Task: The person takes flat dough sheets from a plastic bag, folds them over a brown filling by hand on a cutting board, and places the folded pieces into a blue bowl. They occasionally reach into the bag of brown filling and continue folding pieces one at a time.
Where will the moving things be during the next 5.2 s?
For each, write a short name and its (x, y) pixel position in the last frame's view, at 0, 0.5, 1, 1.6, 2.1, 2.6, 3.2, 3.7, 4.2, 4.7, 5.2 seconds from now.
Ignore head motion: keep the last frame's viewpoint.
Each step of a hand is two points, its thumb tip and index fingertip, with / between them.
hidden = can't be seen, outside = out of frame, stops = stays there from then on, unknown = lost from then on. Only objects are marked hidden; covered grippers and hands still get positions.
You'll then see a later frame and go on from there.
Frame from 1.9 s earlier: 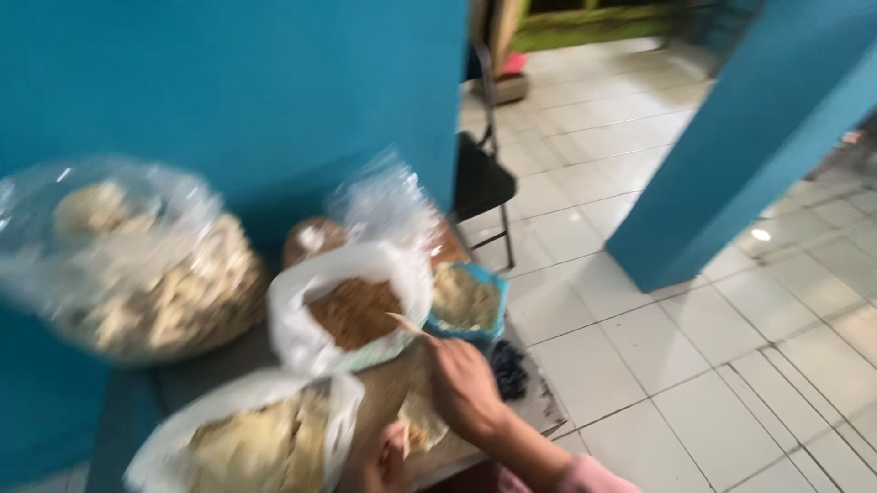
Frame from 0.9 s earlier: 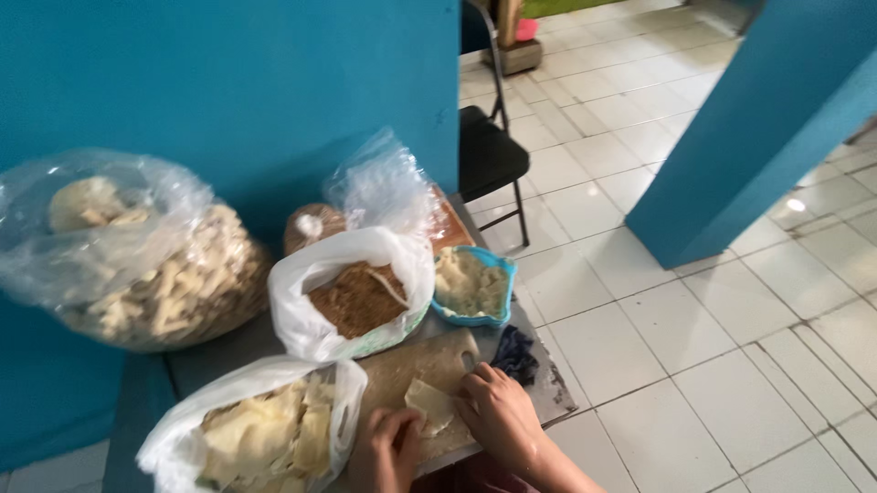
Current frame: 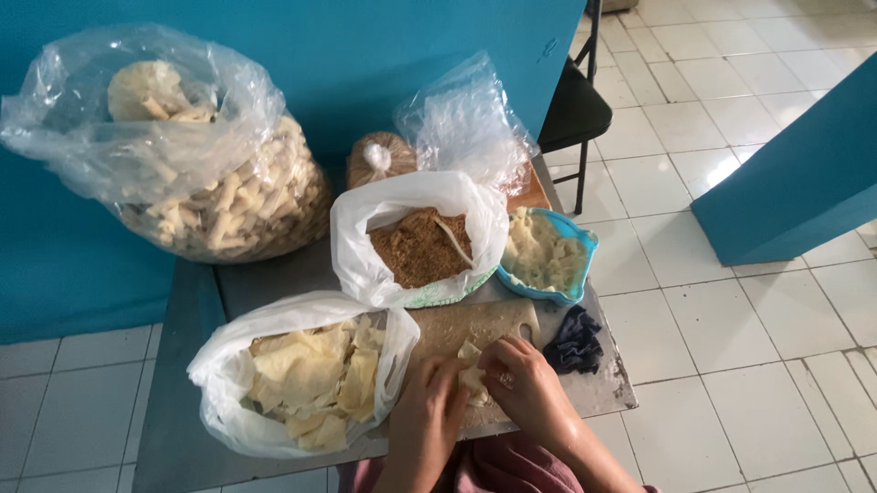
thin pale dough sheet: (471, 373) (477, 362) (480, 359) (474, 350) (473, 348) (473, 351) (471, 347) (459, 330) (457, 320) (124, 28) hidden
left hand: (465, 389)/(461, 366) (480, 396)/(478, 375) (479, 395)/(480, 373) (461, 385)/(467, 367) (469, 365)/(458, 360) (457, 386)/(460, 362) (451, 385)/(445, 337) (448, 378)/(448, 329) (435, 374)/(424, 330) (325, 373)/(312, 356) (292, 405)/(276, 389)
right hand: (484, 377)/(485, 364) (513, 413)/(492, 376) (498, 379)/(502, 369) (493, 382)/(488, 364) (484, 366)/(489, 355) (488, 379)/(485, 362) (493, 377)/(482, 330) (482, 364)/(466, 323) (466, 333)/(457, 316) (154, 65)/(143, 59) (303, 338)/(295, 328)

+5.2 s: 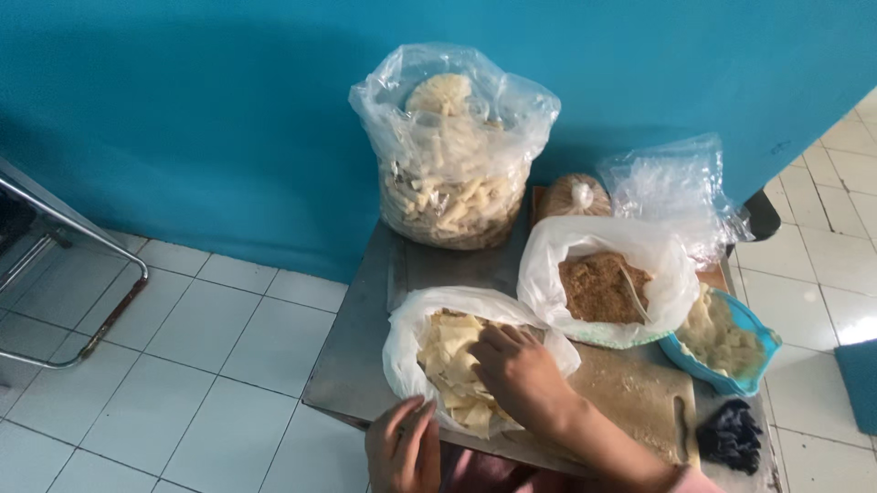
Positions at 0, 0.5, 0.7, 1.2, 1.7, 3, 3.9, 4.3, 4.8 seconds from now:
thin pale dough sheet: (476, 352) (538, 395) (610, 455) (642, 472) (659, 449) (652, 474) (652, 474) outside (654, 491)
small dough scrap: hidden hidden hidden hidden hidden (520, 477) outside outside outside
left hand: (432, 423)/(428, 400) (503, 384)/(519, 376) (568, 433)/(577, 421) (626, 461)/(623, 445) (622, 452)/(621, 427) (494, 384)/(489, 375) outside outside/(628, 489) (613, 490)/(610, 484)
right hand: (477, 364)/(473, 352) (544, 393)/(539, 375) (621, 463)/(616, 458) (650, 465)/(640, 455) (682, 439)/(679, 419) (523, 461)/(522, 446) outside outside outside/(798, 462)

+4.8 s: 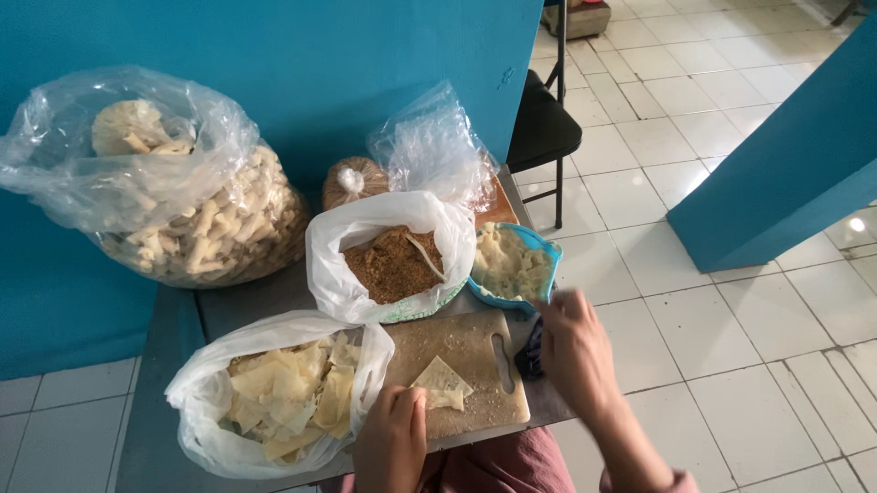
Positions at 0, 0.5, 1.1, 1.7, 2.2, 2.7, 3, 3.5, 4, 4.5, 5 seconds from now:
small white plastic spoon: (425, 256) (425, 256) (425, 256) (425, 256) (425, 256) (427, 250) (438, 246) (457, 267) (468, 284) (487, 389) (476, 413)
thin pale dough sheet: (441, 383) (451, 391) (457, 397) (451, 393) (449, 395) (450, 393) (442, 390) (448, 390) (453, 397) (459, 396) (458, 402)
left hand: (422, 400)/(420, 396) (429, 400)/(421, 392) (434, 410)/(426, 400) (437, 398)/(423, 393) (436, 399)/(421, 392) (434, 404)/(420, 400) (428, 403)/(417, 397) (431, 404)/(421, 398) (437, 407)/(426, 403) stops
right hand: (548, 326)/(532, 304) (539, 288)/(520, 284) (542, 283)/(530, 275) (488, 392)/(453, 366) (493, 387)/(445, 353) (439, 272)/(442, 262) (450, 257)/(446, 248) (482, 265)/(474, 263) (509, 282)/(498, 281) (530, 389)/(517, 381) (505, 473)/(493, 441)

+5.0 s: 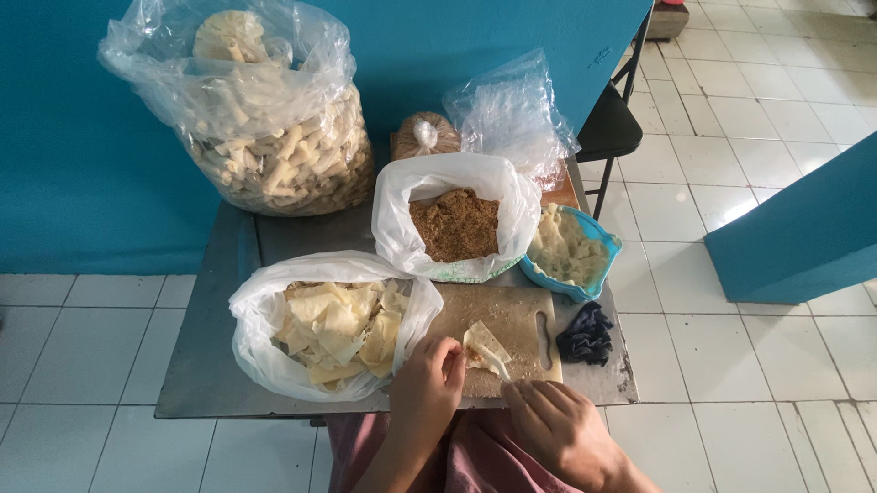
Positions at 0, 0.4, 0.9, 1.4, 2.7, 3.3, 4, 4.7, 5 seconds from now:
small white plastic spoon: (495, 364) (516, 298) (481, 223) stops
thin pale dough sheet: (484, 348) (482, 349) (481, 344) (477, 337) (477, 335) (475, 330) stops
left hand: (462, 356)/(456, 352) (461, 356)/(459, 354) (461, 352)/(459, 350) (462, 347)/(459, 341) (466, 346)/(456, 341) (463, 355)/(457, 347) (446, 349)/(451, 339) (458, 330)/(450, 328) (444, 342)/(453, 327)
right hand: (514, 417)/(510, 386) (533, 324)/(543, 315) (486, 269)/(481, 242) (498, 342)/(504, 338) (487, 353)/(493, 349) (485, 351)/(488, 345) (477, 356)/(475, 340) (480, 336)/(485, 328) (478, 346)/(481, 332)

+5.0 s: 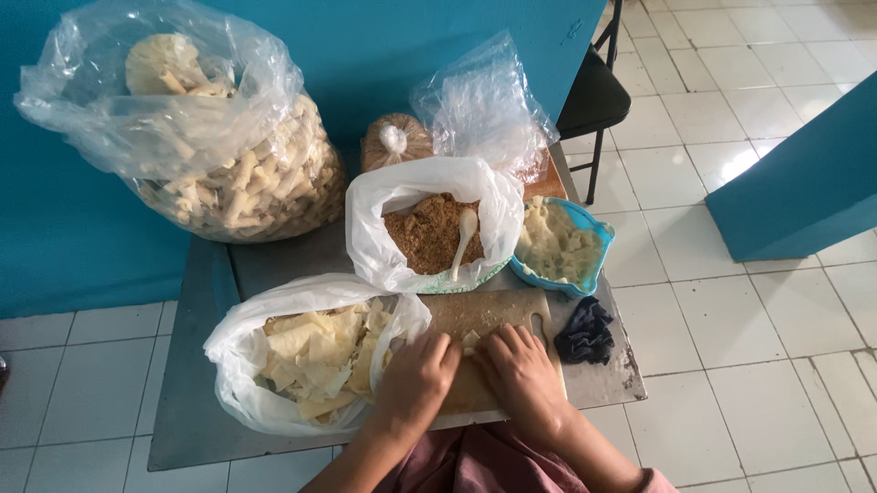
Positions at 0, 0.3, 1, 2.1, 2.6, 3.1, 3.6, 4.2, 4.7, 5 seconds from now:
thin pale dough sheet: (470, 344) (471, 343) (468, 330) outside hidden hidden hidden hidden hidden hidden
thin pale dough sheet: hidden hidden hidden hidden hidden (317, 340) (324, 334) (340, 339) (339, 347) (434, 364)
translucent dough piece: hidden hidden hidden hidden hidden hidden (353, 313) (376, 294) (356, 299) (356, 299)
left hand: (445, 364)/(453, 347) (445, 387)/(446, 354) (403, 371)/(413, 319) (276, 393)/(261, 367) (290, 373)/(274, 354) (295, 340)/(289, 326) (311, 341)/(294, 313) (315, 348)/(302, 323) (332, 366)/(326, 335) (396, 383)/(410, 343)
right hand: (480, 364)/(482, 349) (493, 387)/(481, 339) (486, 354)/(471, 324) (161, 77)/(138, 57) (349, 313)/(346, 305) (328, 340)/(328, 315) (340, 326)/(341, 312) (379, 294)/(373, 289) (378, 345)/(362, 326) (450, 356)/(451, 343)

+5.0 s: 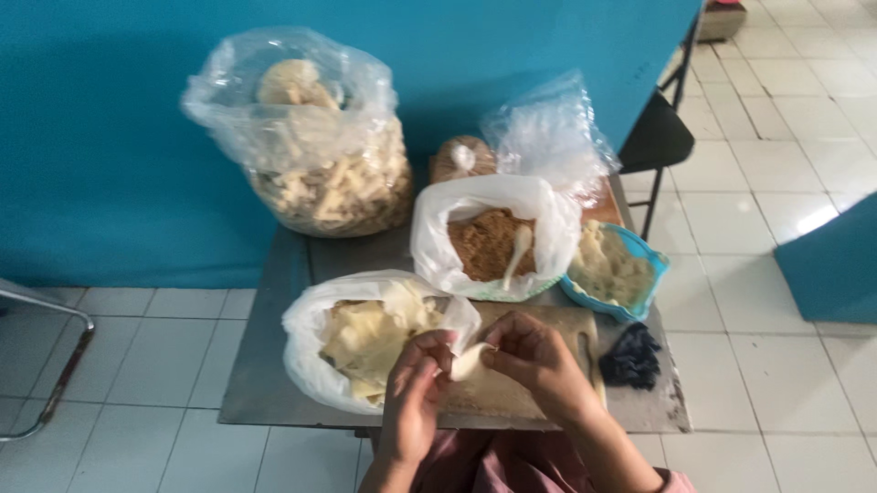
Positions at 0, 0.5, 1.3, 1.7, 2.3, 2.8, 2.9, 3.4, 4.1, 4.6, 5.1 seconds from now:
small white plastic spoon: (518, 252) (518, 252) (518, 252) (518, 252) (518, 252) (519, 242) (524, 239) (530, 257) (547, 290) (538, 383) (542, 392)
thin pale dough sheet: (469, 360) (544, 384) (533, 369) (516, 371) (518, 365) (512, 368) (511, 363) (511, 366) (515, 370) stops
left hand: (433, 370)/(449, 337) (522, 380)/(519, 363) (507, 368)/(495, 332) (499, 368)/(489, 343) (489, 365)/(480, 362) (484, 365)/(477, 365) (483, 364)/(475, 364) (484, 365)/(477, 363) (483, 378)/(478, 369) (489, 380)/(486, 371) (497, 383)/(495, 373)
right hand: (484, 356)/(486, 344) (588, 355)/(587, 339) (644, 322)/(616, 300) (552, 384)/(524, 334) (562, 369)/(536, 321) (500, 275)/(510, 262) (515, 263)/(519, 256) (547, 250)/(543, 251) (594, 291)/(584, 293) (572, 409)/(571, 397) (562, 437)/(555, 406)

